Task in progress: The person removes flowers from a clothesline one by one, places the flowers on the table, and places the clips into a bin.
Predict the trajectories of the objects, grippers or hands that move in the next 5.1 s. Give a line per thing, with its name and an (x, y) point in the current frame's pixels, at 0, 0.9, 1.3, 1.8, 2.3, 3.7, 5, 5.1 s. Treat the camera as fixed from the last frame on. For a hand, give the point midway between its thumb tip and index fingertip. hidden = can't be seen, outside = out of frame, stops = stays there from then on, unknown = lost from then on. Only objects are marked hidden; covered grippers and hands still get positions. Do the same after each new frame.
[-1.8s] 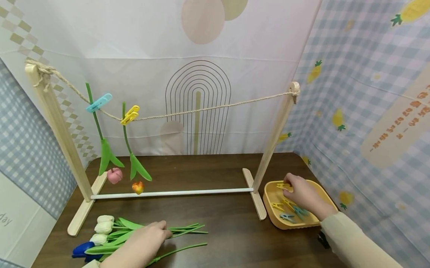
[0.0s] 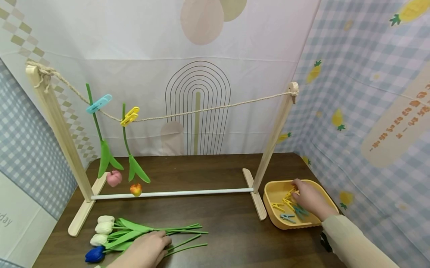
yellow clothespin: (130, 116) (130, 116) (130, 116) (130, 116) (130, 116) (130, 117) (125, 127) (125, 129)
left hand: (170, 251) (171, 221) (158, 207) (147, 181) (141, 159) (135, 146) (128, 147) (129, 147)
right hand: (292, 189) (266, 181) (254, 180) (227, 165) (190, 144) (133, 114) (132, 126) (132, 127)

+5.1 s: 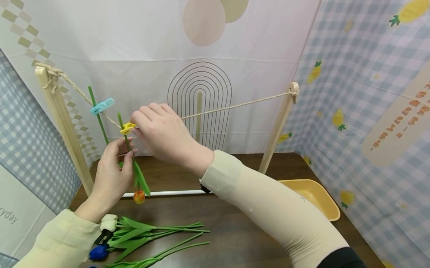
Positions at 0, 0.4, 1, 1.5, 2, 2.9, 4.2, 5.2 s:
orange tulip: (133, 162) (134, 163) (134, 169) (135, 175) (142, 170) (136, 211) (138, 246) (137, 242)
yellow clothespin: (129, 128) (127, 122) (144, 125) (179, 143) (205, 159) (241, 179) (295, 198) (290, 202)
left hand: (133, 146) (135, 149) (135, 154) (139, 158) (151, 166) (165, 202) (171, 244) (167, 240)
right hand: (137, 127) (137, 123) (155, 127) (186, 143) (209, 158) (247, 180) (297, 198) (292, 204)

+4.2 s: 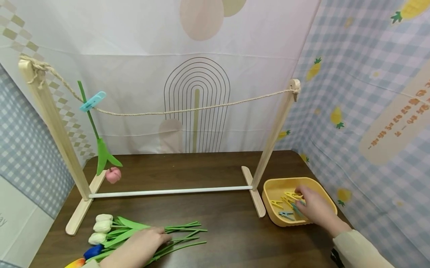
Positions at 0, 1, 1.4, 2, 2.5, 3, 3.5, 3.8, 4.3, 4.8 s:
light blue clothespin: (93, 101) (93, 101) (93, 101) (93, 101) (93, 101) (93, 101) (93, 101) (92, 103) (89, 110) (89, 110)
left hand: (168, 244) (165, 240) (159, 226) (143, 201) (105, 159) (97, 136) (98, 126) (101, 129) (96, 129) (97, 127)
right hand: (295, 197) (290, 202) (279, 197) (247, 190) (212, 168) (165, 141) (110, 102) (102, 97) (103, 110) (104, 110)

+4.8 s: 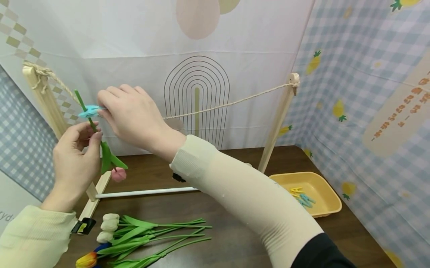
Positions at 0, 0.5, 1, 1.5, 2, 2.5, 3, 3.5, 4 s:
pink tulip: (100, 139) (102, 148) (107, 156) (116, 167) (125, 185) (122, 207) (123, 227) (130, 233) (136, 233)
light blue clothespin: (91, 112) (99, 99) (120, 116) (179, 154) (229, 167) (268, 177) (290, 185) (285, 191) hidden
left hand: (100, 128) (104, 137) (108, 146) (121, 155) (143, 172) (152, 196) (158, 218) (162, 225) (167, 228)
right hand: (106, 111) (116, 104) (136, 121) (190, 156) (237, 168) (273, 178) (293, 185) (287, 184) (268, 188)

